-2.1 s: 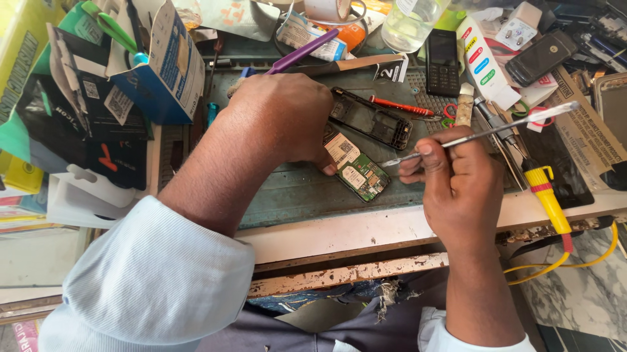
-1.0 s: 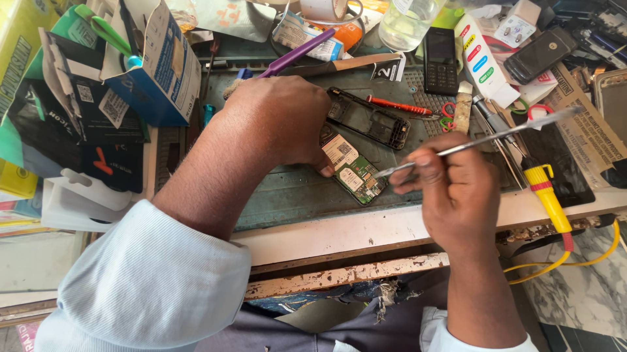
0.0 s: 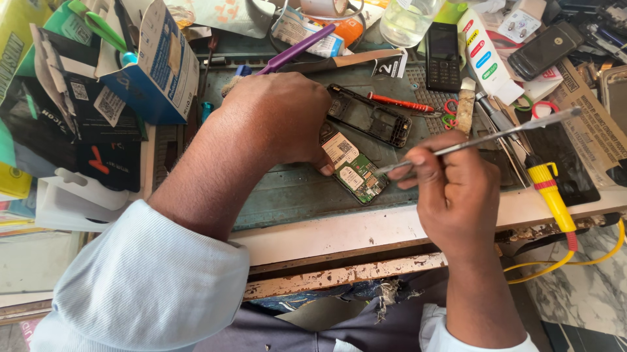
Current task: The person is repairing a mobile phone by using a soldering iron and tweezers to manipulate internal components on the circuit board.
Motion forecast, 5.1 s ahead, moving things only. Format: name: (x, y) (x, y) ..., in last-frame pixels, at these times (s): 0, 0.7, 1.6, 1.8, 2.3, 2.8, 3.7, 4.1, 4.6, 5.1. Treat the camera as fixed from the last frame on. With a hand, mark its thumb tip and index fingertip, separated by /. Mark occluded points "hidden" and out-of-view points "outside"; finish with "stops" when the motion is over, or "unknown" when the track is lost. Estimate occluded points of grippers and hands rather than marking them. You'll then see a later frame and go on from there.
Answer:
long thin metal scraping tool: (478, 141) (480, 140) (495, 137) (478, 141) (482, 142) (491, 140) (513, 161) (518, 156) (482, 172) (483, 181)
left hand: (324, 178)/(307, 127) (326, 178)/(310, 127) (327, 179)/(308, 126) (326, 178)/(307, 126) (328, 179)/(308, 128) (328, 179)/(309, 126) (381, 164)/(374, 148) (373, 144)/(371, 138) (348, 162)/(338, 130) (335, 176)/(331, 133)
right hand: (418, 149)/(417, 154) (424, 146)/(422, 150) (426, 141)/(420, 142) (419, 144)/(414, 145) (426, 146)/(420, 149) (428, 145)/(424, 154) (453, 153)/(444, 154) (487, 145)/(472, 152) (423, 179)/(418, 178) (415, 186)/(409, 184)

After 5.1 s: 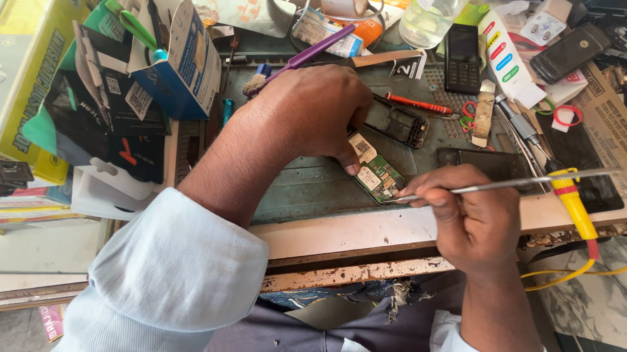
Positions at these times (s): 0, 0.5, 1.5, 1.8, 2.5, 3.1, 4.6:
long thin metal scraping tool: (501, 185) (501, 200) (498, 199) (500, 195) (498, 193) (498, 186) (514, 184)
right hand: (431, 188)/(424, 185) (423, 195)/(420, 191) (420, 196)/(418, 192) (423, 193)/(420, 192) (422, 185)/(419, 186) (426, 182)/(423, 184) (443, 182)/(436, 180)

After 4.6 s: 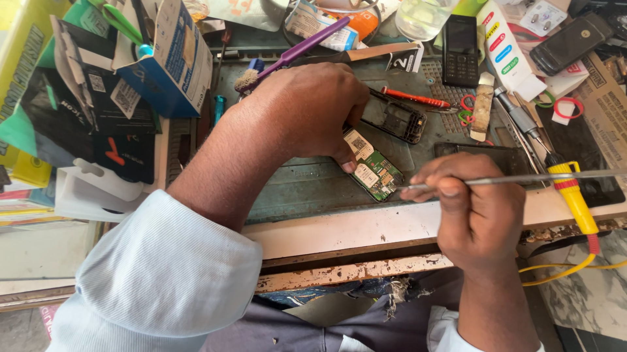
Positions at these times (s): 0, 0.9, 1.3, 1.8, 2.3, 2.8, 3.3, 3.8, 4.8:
long thin metal scraping tool: (513, 179) (513, 169) (514, 166) (505, 160) (513, 165) (506, 168) (504, 164) (508, 170) (505, 174)
right hand: (441, 178)/(434, 176) (451, 168)/(439, 170) (444, 164)/(435, 169) (441, 164)/(434, 172) (444, 166)/(437, 171) (436, 166)/(430, 171) (439, 165)/(433, 171) (436, 166)/(432, 173) (432, 167)/(428, 171)

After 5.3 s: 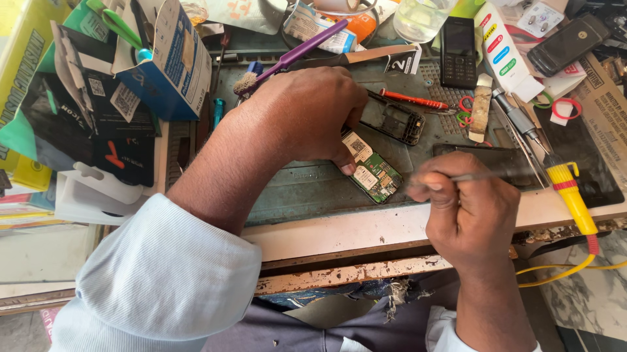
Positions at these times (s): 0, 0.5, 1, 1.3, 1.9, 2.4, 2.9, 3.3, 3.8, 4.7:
long thin metal scraping tool: (506, 173) (500, 164) (517, 169) (499, 157) (504, 169) (496, 167) (495, 151) (500, 153) (504, 163) (501, 158)

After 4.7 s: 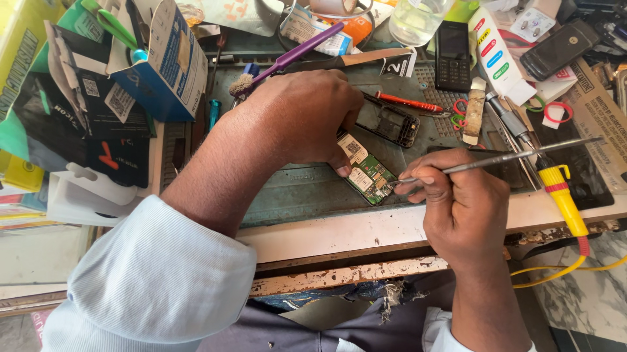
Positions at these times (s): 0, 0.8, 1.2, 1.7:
long thin metal scraping tool: (495, 160) (497, 153) (497, 154) (486, 144)

